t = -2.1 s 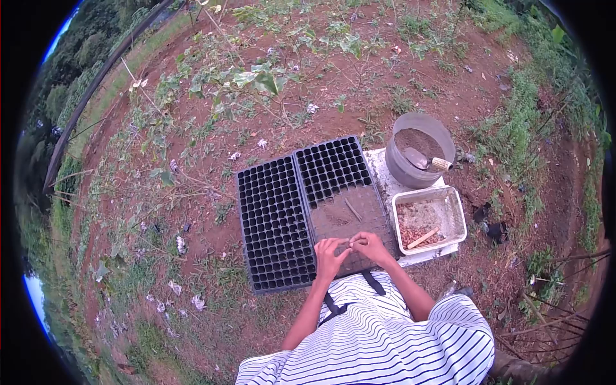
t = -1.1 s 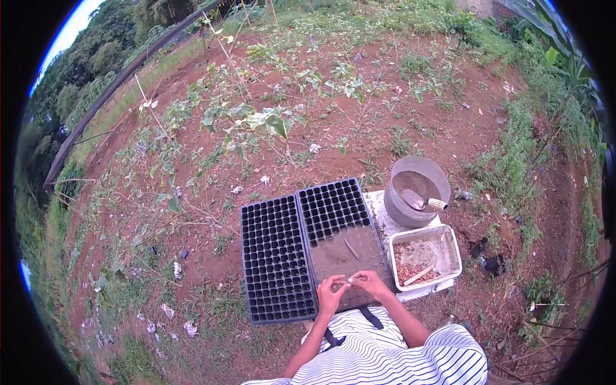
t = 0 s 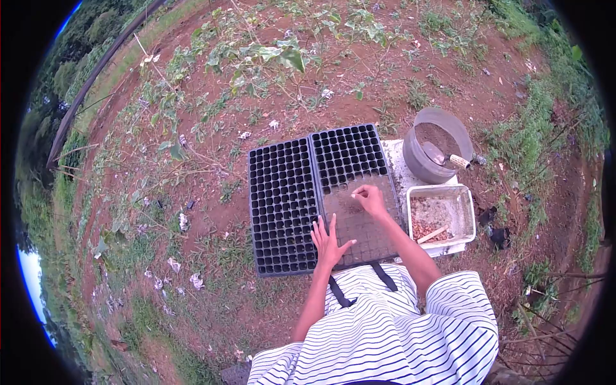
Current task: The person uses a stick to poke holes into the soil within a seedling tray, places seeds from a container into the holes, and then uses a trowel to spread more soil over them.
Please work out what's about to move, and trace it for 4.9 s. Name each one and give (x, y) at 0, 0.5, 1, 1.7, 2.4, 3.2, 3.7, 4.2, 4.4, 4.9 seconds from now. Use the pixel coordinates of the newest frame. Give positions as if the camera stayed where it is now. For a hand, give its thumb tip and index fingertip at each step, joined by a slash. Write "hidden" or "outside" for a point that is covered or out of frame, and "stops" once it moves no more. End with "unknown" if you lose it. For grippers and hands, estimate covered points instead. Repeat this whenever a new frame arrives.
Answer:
thin brown stick: hidden hidden hidden hidden (363, 198) (341, 195) (341, 184) (342, 184) (348, 183) (347, 186)
right hand: (352, 195)/(354, 195) (345, 186)/(346, 185) (347, 183)/(346, 184) (348, 191)/(347, 188) (367, 203)/(370, 198) (351, 194)/(350, 193) (350, 183)/(349, 183) (351, 184)/(348, 183) (355, 188)/(353, 186) (352, 192)/(353, 189)

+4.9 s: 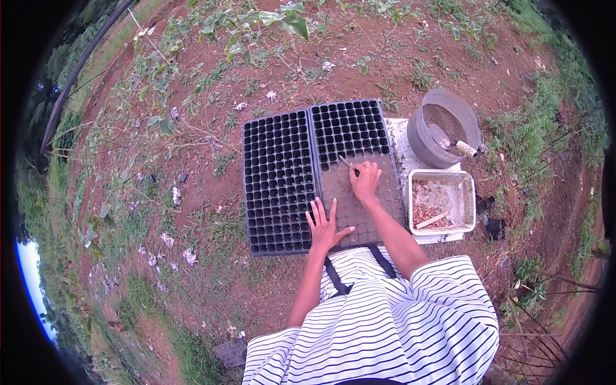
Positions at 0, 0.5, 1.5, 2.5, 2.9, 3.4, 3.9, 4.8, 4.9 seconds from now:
thin brown stick: (347, 164) (350, 161) (358, 179) (341, 171) (330, 166) (376, 184) (352, 174) (327, 163) (327, 161)
right hand: (352, 170)/(353, 167) (354, 167)/(355, 163) (367, 177)/(363, 175) (350, 169)/(346, 168) (338, 164)/(335, 164) (376, 191)/(379, 190) (350, 182)/(353, 181) (329, 169)/(331, 167) (330, 166)/(332, 164)

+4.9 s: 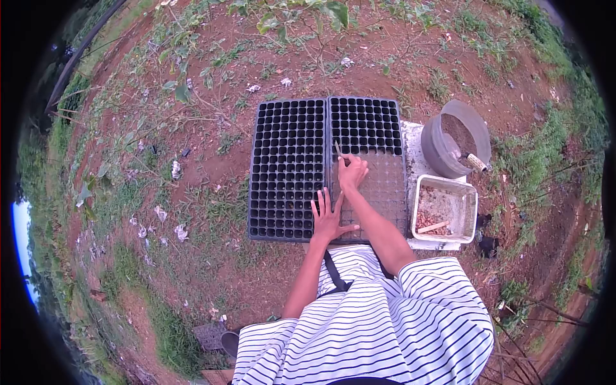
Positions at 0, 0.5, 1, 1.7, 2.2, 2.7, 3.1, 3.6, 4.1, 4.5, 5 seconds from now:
thin brown stick: (340, 153) (341, 187) (351, 193) (350, 174) (350, 161) (354, 153) (346, 157) (348, 155) (362, 160) (371, 180) (370, 182)
right hand: (342, 159)/(344, 157) (350, 191)/(349, 189) (362, 195)/(359, 192) (362, 161)/(361, 156) (352, 160)/(355, 156) (358, 153)/(358, 152) (352, 157)/(353, 155) (351, 158)/(354, 155) (362, 162)/(366, 159) (380, 195)/(380, 187) (428, 216)/(429, 209)

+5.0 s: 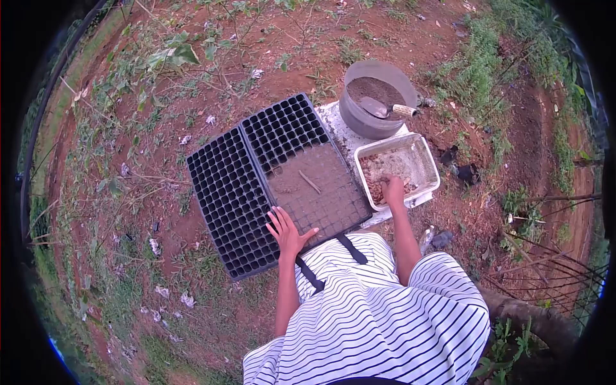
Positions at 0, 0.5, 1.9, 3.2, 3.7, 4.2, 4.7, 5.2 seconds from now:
left hand: (317, 231)/(278, 208) (317, 231)/(280, 208) (317, 228)/(282, 207) (313, 222)/(306, 212) (311, 220)/(307, 215) stops
right hand: (384, 183)/(382, 176) (372, 176)/(370, 173) (368, 169)/(369, 164) (315, 215)/(313, 212) (314, 215)/(313, 216) (313, 214)/(313, 214) (317, 201)/(317, 207) (311, 214)/(310, 216)

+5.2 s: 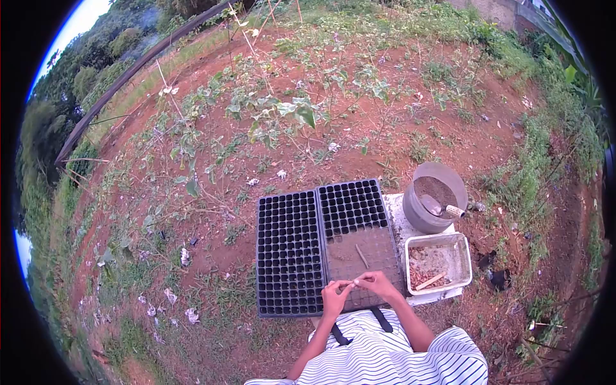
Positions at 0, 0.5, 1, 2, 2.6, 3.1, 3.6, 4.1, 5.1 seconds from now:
thin brown stick: (362, 255) (362, 255) hidden hidden hidden (350, 255) (334, 251) (346, 233) (363, 237)
small pale seed: (355, 281) (360, 258) hidden hidden hidden hidden hidden hidden hidden
left hand: (352, 285)/(349, 282) (345, 284)/(332, 266) (350, 289)/(323, 268) unknown
right hand: (357, 281)/(355, 282) (359, 259)/(360, 255) (339, 236)/(341, 234) (343, 238)/(339, 234) (350, 240)/(351, 235) (353, 260)/(355, 257) (335, 254)/(337, 253) (349, 236)/(350, 235) (366, 240)/(367, 238)

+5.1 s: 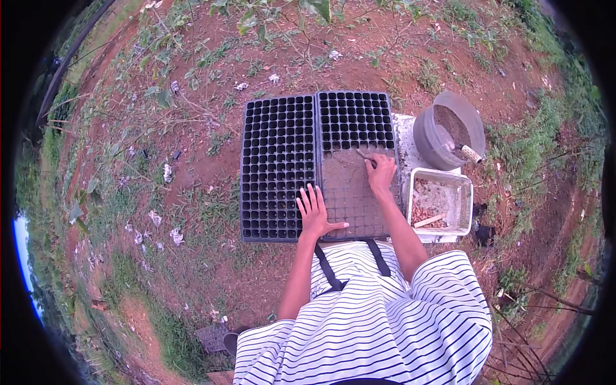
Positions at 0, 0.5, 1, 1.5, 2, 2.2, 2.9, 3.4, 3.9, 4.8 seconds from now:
thin brown stick: (366, 157) (355, 160) (343, 158) (352, 189) (342, 162) (338, 182) (327, 162) (353, 158) (339, 157) (327, 173)
right hand: (369, 161)/(370, 158) (358, 164)/(359, 163) (345, 161)/(346, 161) (360, 188)/(359, 185) (350, 165)/(349, 163) (346, 181)/(345, 179) (335, 166)/(335, 164) (354, 162)/(357, 163) (340, 160)/(343, 162) (333, 175)/(334, 174)

